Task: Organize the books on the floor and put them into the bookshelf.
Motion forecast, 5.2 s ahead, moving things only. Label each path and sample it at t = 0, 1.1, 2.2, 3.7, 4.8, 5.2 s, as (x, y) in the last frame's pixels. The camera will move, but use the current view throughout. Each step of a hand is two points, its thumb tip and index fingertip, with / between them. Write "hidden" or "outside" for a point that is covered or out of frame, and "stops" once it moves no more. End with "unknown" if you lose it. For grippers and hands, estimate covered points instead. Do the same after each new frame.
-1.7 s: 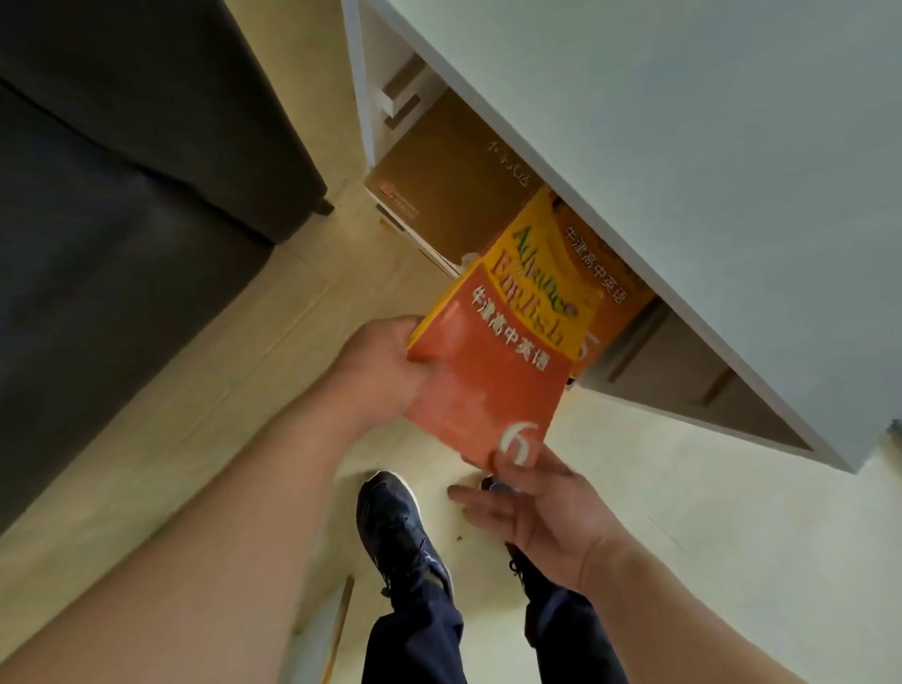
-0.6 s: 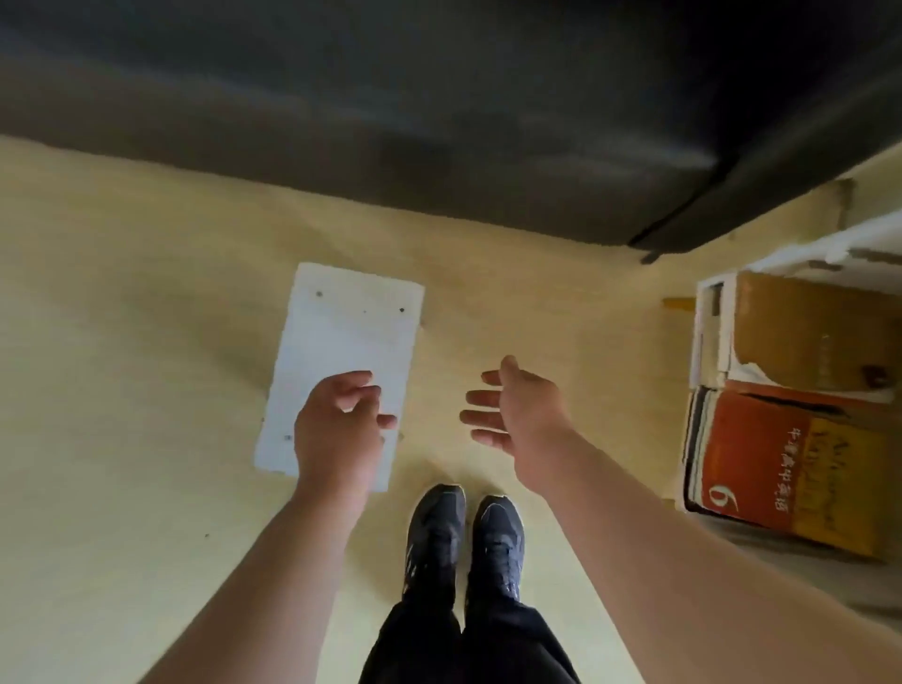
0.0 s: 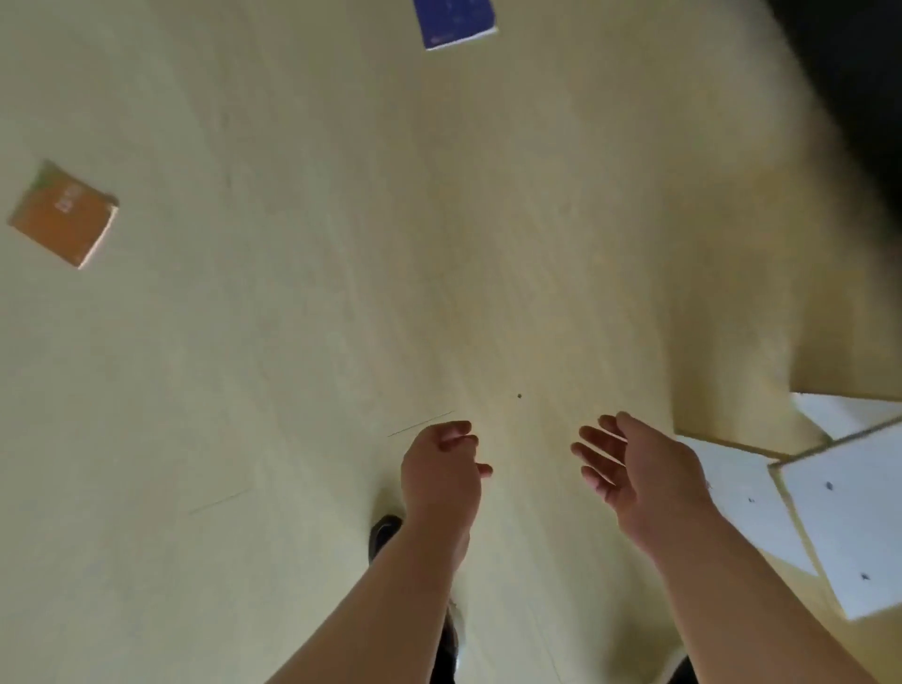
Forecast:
orange math textbook: (65, 214) (65, 214) outside outside (608, 365) outside
blue textbook: (454, 20) (454, 20) (454, 20) (521, 20) (518, 420) outside
left hand: (463, 445)/(472, 424) (24, 199)/(32, 213) (198, 20)/(191, 21) outside (618, 313)/(638, 328) outside
right hand: (615, 422)/(594, 426) (65, 112)/(63, 121) (319, 45)/(343, 67) outside/(516, 2) (537, 405)/(559, 411) outside

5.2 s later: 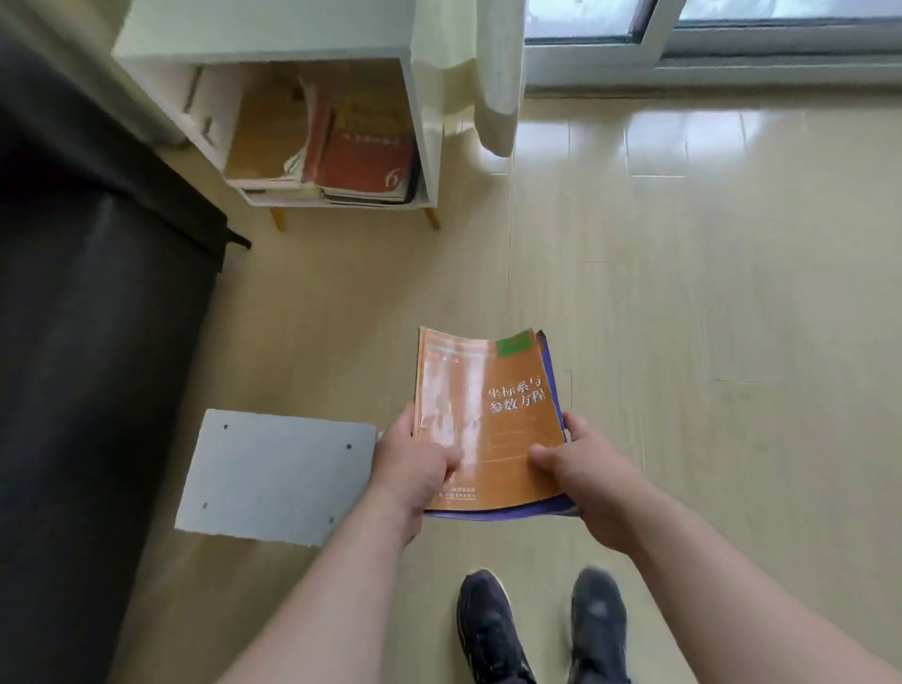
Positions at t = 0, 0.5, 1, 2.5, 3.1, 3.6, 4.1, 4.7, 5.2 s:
red and yellow English textbook 6: (369, 148) (369, 148) (369, 148) (369, 148) (369, 148) (369, 148) (356, 138) (364, 147) (350, 133)
orange math textbook: (486, 420) (517, 190) (452, 195) (322, 170) (252, 118) (257, 129) stops
blue textbook: (552, 409) (530, 181) (442, 189) hidden hidden hidden hidden hidden hidden
left hand: (458, 458)/(452, 406) (478, 202)/(492, 177) (420, 214)/(439, 201) (276, 161)/(278, 148) (225, 158)/(222, 156) (231, 178)/(231, 174) (283, 178)/(294, 174) (328, 180)/(336, 146) (327, 171)/(336, 165)
right hand: (532, 449)/(524, 422) (559, 212)/(542, 200) (483, 215)/(473, 197) (310, 210)/(313, 203) (268, 131)/(271, 119) (273, 131)/(298, 139) (368, 171)/(396, 180) (390, 171)/(393, 186) (410, 177)/(408, 192)

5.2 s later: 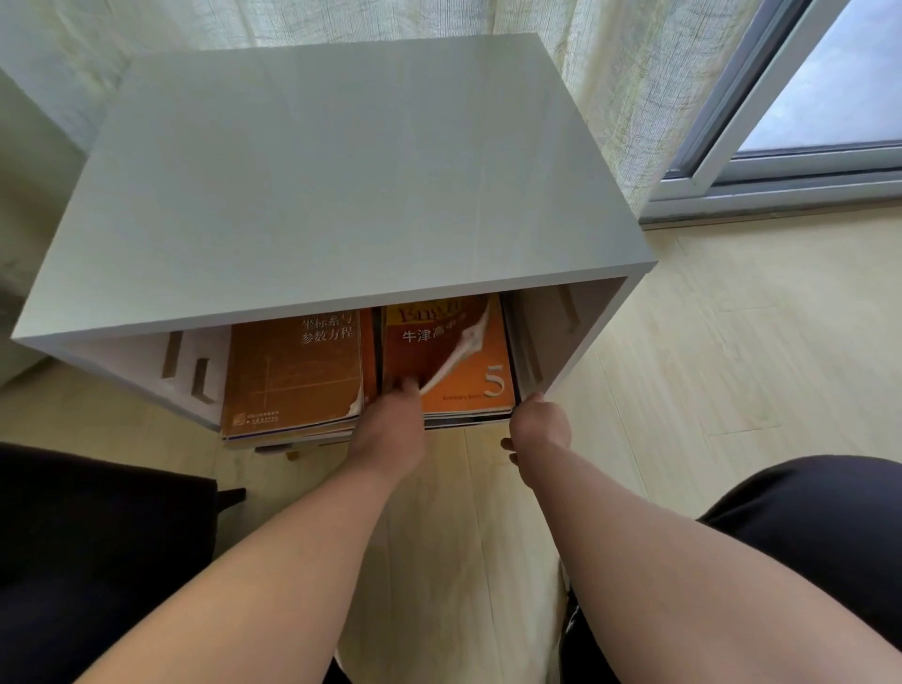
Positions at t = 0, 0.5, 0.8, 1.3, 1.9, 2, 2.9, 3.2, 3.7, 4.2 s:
red and yellow English textbook 6: (427, 338) (419, 333) (414, 328) (439, 342) (436, 335) (431, 318) hidden hidden hidden hidden
orange English textbook 5: (472, 378) (468, 373) (458, 377) (549, 444) (553, 455) (523, 430) (449, 347) stops
left hand: (405, 406)/(413, 391) (399, 395)/(404, 366) (389, 385)/(395, 355) (403, 411)/(414, 399) (420, 392)/(420, 405) (411, 386)/(418, 399) (404, 429)/(386, 403) (403, 449)/(379, 392) (431, 405)/(416, 433) (420, 410)/(416, 421)
right hand: (538, 395)/(523, 408) (490, 396)/(499, 409) (503, 389)/(513, 374) (634, 464)/(659, 486) (663, 495)/(686, 490) (619, 480)/(637, 479) (496, 380)/(504, 371) (487, 387)/(498, 381) (486, 392)/(501, 412) (490, 400)/(495, 411)

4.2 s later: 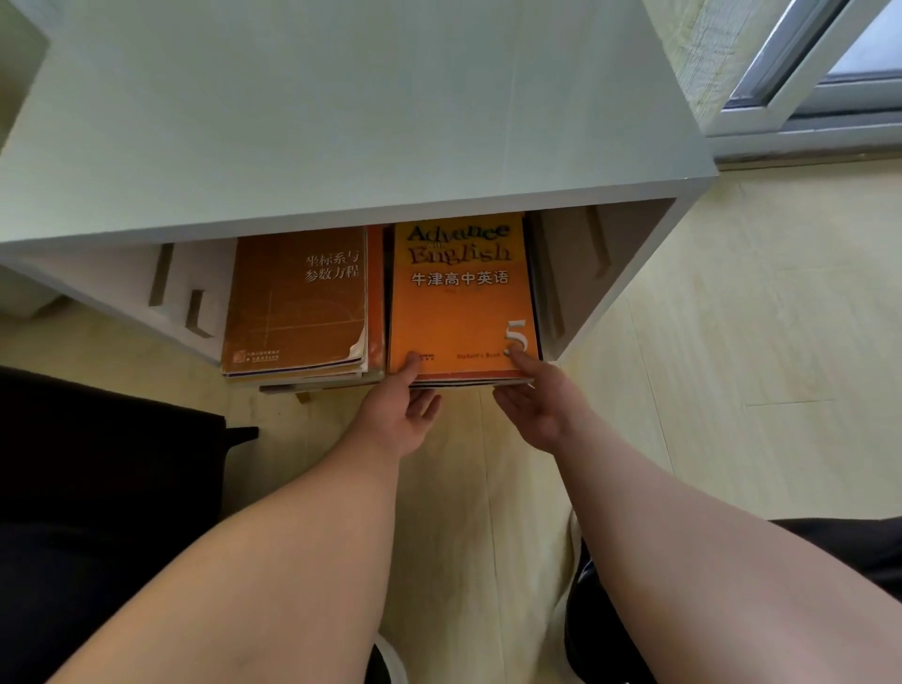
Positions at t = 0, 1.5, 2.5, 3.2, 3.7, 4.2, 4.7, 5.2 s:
orange English textbook 5: (462, 296) (474, 450) hidden hidden hidden hidden hidden hidden
stack of English textbooks: (462, 303) (474, 458) (480, 441) (485, 438) (490, 432) (480, 438) (480, 429) (472, 435)
left hand: (428, 358)/(423, 369) (445, 463)/(438, 459) (437, 482)/(421, 447) (422, 484)/(428, 455) (436, 477)/(430, 438) (435, 501)/(393, 398) (429, 478)/(401, 389) (423, 484)/(397, 411)
right hand: (504, 351)/(509, 363) (505, 459)/(511, 447) (515, 486)/(536, 455) (508, 490)/(526, 447) (516, 460)/(523, 431) (503, 487)/(521, 421) (503, 480)/(524, 408) (500, 475)/(519, 425)

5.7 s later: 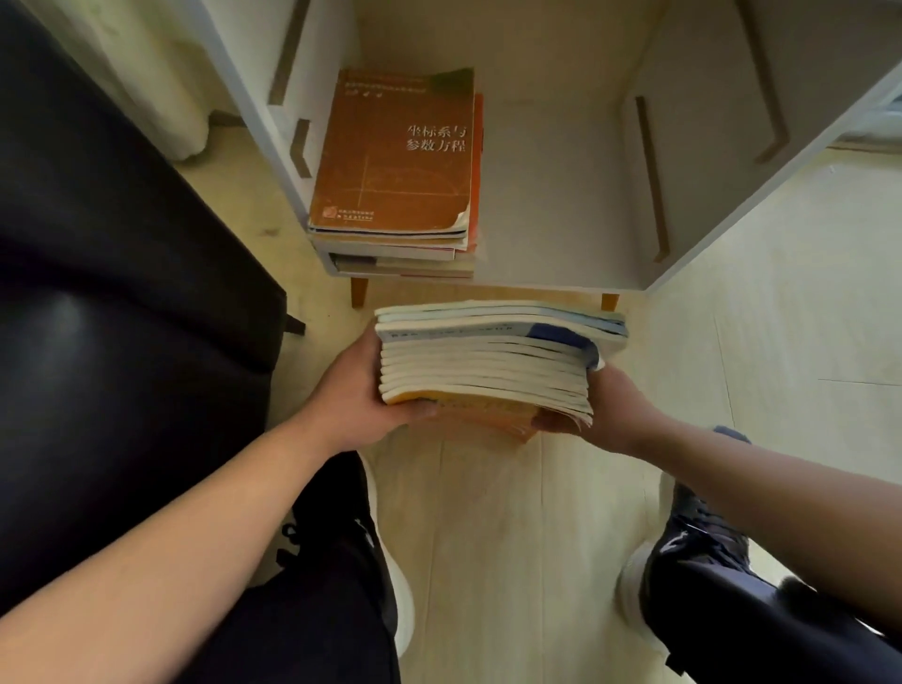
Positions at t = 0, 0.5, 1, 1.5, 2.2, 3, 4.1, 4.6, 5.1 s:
orange math textbook: (396, 152) (396, 152) (396, 152) (396, 150) (396, 148) (512, 206) (596, 184) (593, 174) (593, 174)
stack of English textbooks: (490, 361) (474, 359) (467, 369) (473, 367) (470, 365) (473, 355) (466, 330) (468, 341) (471, 343)
stack of books with brown-orange cover: (399, 169) (399, 169) (399, 169) (399, 168) (398, 167) (515, 213) (594, 197) stops
left hand: (436, 412)/(418, 330) (425, 410)/(409, 332) (411, 407)/(402, 330) (417, 402)/(406, 324) (415, 399)/(404, 318) (418, 399)/(406, 319) (424, 387)/(406, 311) (426, 393)/(405, 312) (432, 405)/(413, 327)
right hand: (531, 422)/(538, 390) (545, 276)/(539, 275) (475, 213)/(459, 258) (469, 173)/(445, 229) (458, 262)/(452, 255) (584, 312)/(562, 306) (639, 298)/(627, 288) (523, 429)/(526, 338) (520, 392)/(514, 354)

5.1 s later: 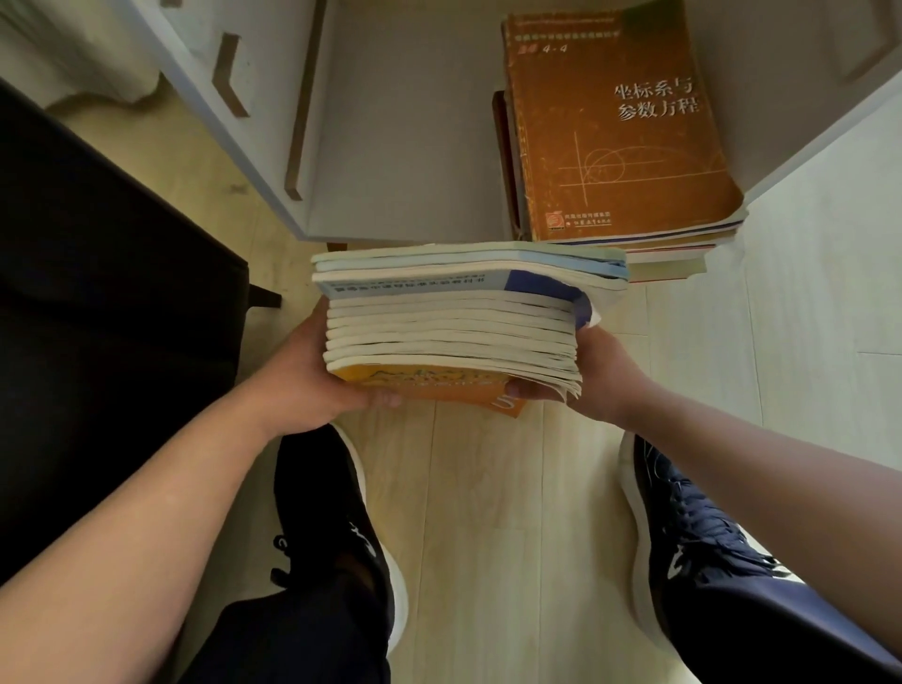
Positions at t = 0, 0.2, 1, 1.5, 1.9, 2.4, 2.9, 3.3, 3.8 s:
stack of English textbooks: (458, 324) (458, 323) hidden (204, 68) (278, 41) (289, 49) (240, 21) outside (256, 32)
left hand: (409, 401)/(390, 304) (409, 396)/(391, 319) (180, 431)/(52, 292) (293, 280)/(154, 173) (326, 212)/(215, 118) (323, 204)/(208, 113) (318, 174)/(197, 125) (353, 129)/(227, 98) (394, 222)/(298, 165)
right hand: (516, 383)/(510, 334) (512, 375)/(511, 327) (404, 323)/(371, 177) (435, 191)/(396, 94) (439, 136)/(415, 80) (412, 138)/(408, 177) (381, 66)/(351, 124) (370, 18)/(360, 99) (380, 39)/(354, 120)

